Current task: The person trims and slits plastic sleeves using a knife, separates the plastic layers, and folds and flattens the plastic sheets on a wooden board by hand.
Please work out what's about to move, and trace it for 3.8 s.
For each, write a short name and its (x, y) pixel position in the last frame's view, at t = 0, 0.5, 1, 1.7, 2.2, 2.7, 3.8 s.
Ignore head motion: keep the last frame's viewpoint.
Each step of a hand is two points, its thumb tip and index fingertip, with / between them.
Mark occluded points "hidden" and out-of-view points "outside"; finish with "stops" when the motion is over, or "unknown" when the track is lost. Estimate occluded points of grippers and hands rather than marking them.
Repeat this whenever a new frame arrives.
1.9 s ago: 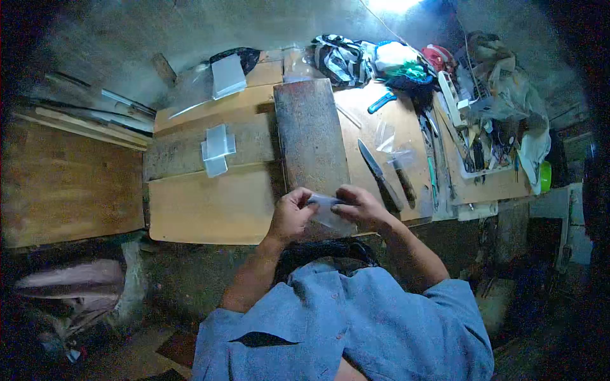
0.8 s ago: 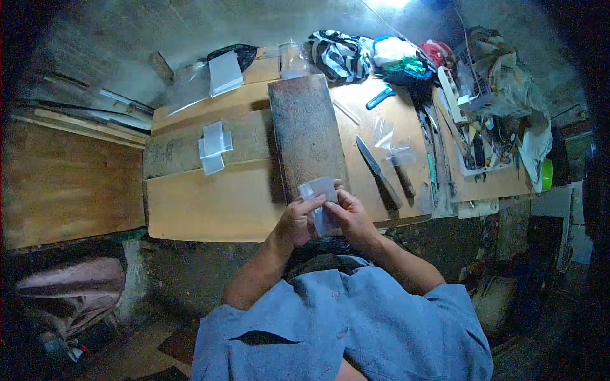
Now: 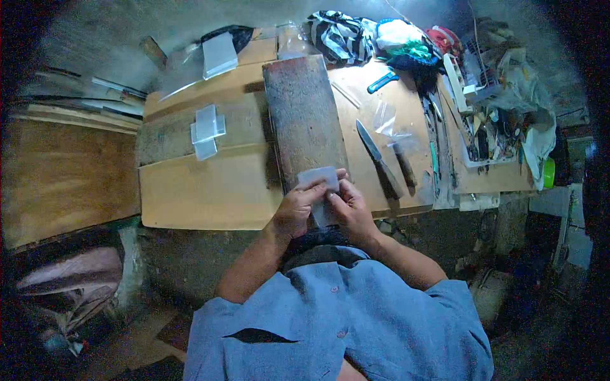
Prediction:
stack of translucent plastic sleeves: (321, 191) (324, 187) (316, 190) (318, 175) (321, 184) (323, 177) (314, 152)
left hand: (324, 181)/(340, 173) (328, 185)/(334, 169) (341, 210)/(342, 165) (321, 176)/(333, 164) (321, 176)/(334, 168) (315, 161)/(327, 164) (326, 194)/(324, 174)
right hand: (328, 194)/(323, 188) (330, 210)/(319, 158) (317, 201)/(292, 155) (322, 195)/(314, 137) (331, 163)/(329, 163) (330, 156)/(332, 159) (322, 139)/(326, 137)

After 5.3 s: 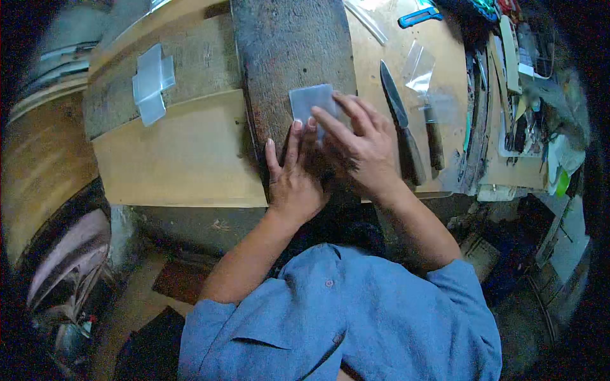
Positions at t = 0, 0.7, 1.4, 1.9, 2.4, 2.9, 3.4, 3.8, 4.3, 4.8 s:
wooden-handled awl: (434, 142) (434, 142) (434, 142) (434, 142) (434, 142) (434, 142) (434, 142) (435, 131) (434, 168) (324, 112)
left hand: (332, 173)/(328, 133) (338, 172)/(324, 130) (328, 172)/(315, 121) (325, 179)/(330, 134) (333, 174)/(324, 135) (334, 173)/(327, 135) (343, 181)/(337, 132) unknown
right hand: (327, 142)/(321, 110) (292, 151)/(304, 104) (339, 126)/(365, 95) (343, 132)/(365, 99) (319, 151)/(322, 113) (317, 150)/(322, 112) (413, 142)/(422, 124) (434, 138)/(447, 125) (443, 186)/(444, 173) (342, 160)/(333, 121)

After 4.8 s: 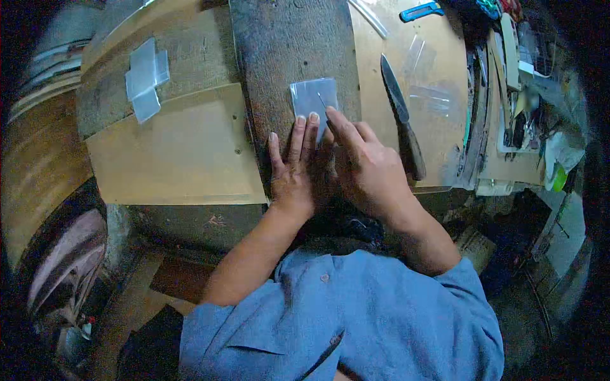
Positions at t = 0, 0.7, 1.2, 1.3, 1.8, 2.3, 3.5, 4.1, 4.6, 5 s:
stack of translucent plastic sleeves: (314, 105) (314, 103) (314, 103) (315, 103) (316, 104) (317, 107) (310, 125) (306, 155) (296, 188) (274, 179)
wooden-handled awl: (326, 107) (316, 93) (316, 90) (316, 90) (286, 84) hidden (289, 298) hidden hidden hidden
right hand: (344, 156)/(336, 116) (335, 147)/(329, 111) (336, 148)/(330, 112) (336, 148)/(330, 112) (340, 140)/(329, 102) (343, 112)/(330, 103) (332, 145)/(322, 117) (324, 219)/(313, 188) (313, 265)/(286, 253) (288, 256)/(273, 228)

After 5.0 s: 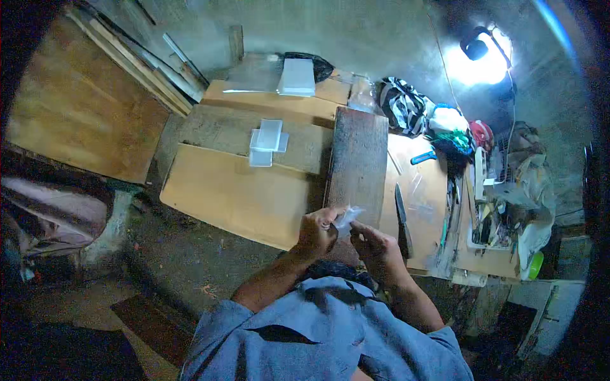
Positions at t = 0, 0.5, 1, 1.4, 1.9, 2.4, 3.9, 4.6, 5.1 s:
stack of translucent plastic sleeves: (345, 219) (281, 153) (264, 142) (254, 141) (269, 145) stops
wooden-handled awl: hidden hidden hidden (367, 252) (371, 244) (373, 233) hidden (420, 233) (420, 233)
dark wooden board: (356, 176) (356, 176) (356, 176) (356, 176) (356, 176) (354, 183) (339, 180) (347, 179) (347, 179)
single clear plastic sleeve: (395, 163) (395, 163) (395, 163) (395, 163) (395, 163) (395, 163) (400, 156) (407, 229) (385, 238)
left hand: (344, 221)/(343, 210) (276, 145)/(276, 146) (255, 137)/(258, 137) (241, 136)/(245, 135) (262, 194)/(247, 186) (324, 241)/(315, 216) (330, 254)/(315, 229) (389, 231)/(382, 222) (376, 240)/(372, 238)
right hand: (356, 241)/(354, 225) (367, 249)/(366, 234) (364, 254)/(364, 239) (363, 260)/(364, 239) (367, 249)/(369, 236) (373, 233)/(377, 229) (401, 166)/(406, 163) (418, 238)/(411, 234) (406, 237)/(402, 230)

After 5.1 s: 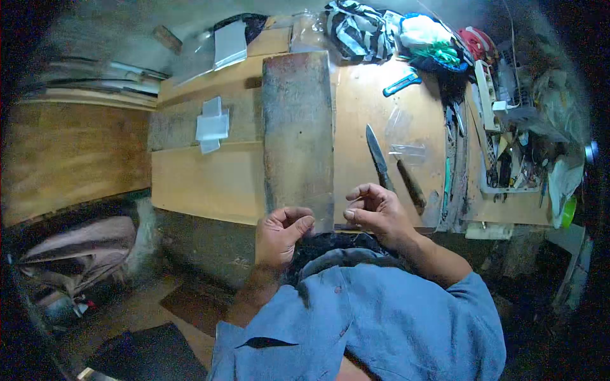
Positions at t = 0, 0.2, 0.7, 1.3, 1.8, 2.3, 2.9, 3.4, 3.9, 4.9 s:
large kitchen knife: (379, 162) (379, 162) (379, 162) (379, 162) (379, 162) (379, 162) (379, 162) (379, 162) (379, 162) (346, 239)
single clear plastic sleeve: (322, 213) (299, 220) (254, 220) (294, 225) (317, 235) (308, 233) (297, 232) (302, 237) (310, 236) (273, 233)
left hand: (309, 218)/(308, 214) (280, 224)/(281, 216) (235, 226)/(238, 217) (264, 239)/(263, 237) (289, 247)/(285, 242) (284, 236)/(284, 235) (278, 242)/(279, 231) (298, 237)/(300, 235) (304, 240)/(307, 243) (253, 227)/(259, 231)
right hand: (350, 211)/(349, 198) (317, 222)/(320, 209) (268, 232)/(276, 222) (319, 241)/(319, 236) (345, 243)/(345, 240) (333, 234)/(332, 222) (315, 235)/(316, 220) (311, 237)/(311, 233) (319, 234)/(318, 231) (374, 255)/(368, 241)

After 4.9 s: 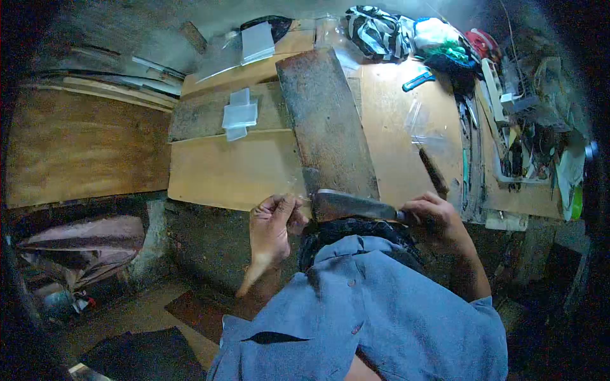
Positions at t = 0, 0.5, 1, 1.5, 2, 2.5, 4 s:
large kitchen knife: (383, 211) (382, 216) (371, 209) (383, 178) (397, 207) (389, 221) (391, 235)
single clear plastic sleeve: (310, 206) (307, 211) (329, 197) (348, 211) (313, 208) (317, 206) (322, 220)
left hand: (290, 196)/(295, 202) (302, 202)/(306, 207) (334, 218)/(336, 216) (354, 225)/(354, 229) (304, 210)/(310, 214) (324, 224)/(326, 222) (311, 229)/(319, 232)
right hand: (412, 225)/(407, 210) (410, 228)/(404, 214) (403, 224)/(398, 208) (365, 221)/(377, 204) (414, 233)/(414, 215) (409, 239)/(407, 221) (413, 257)/(408, 232)

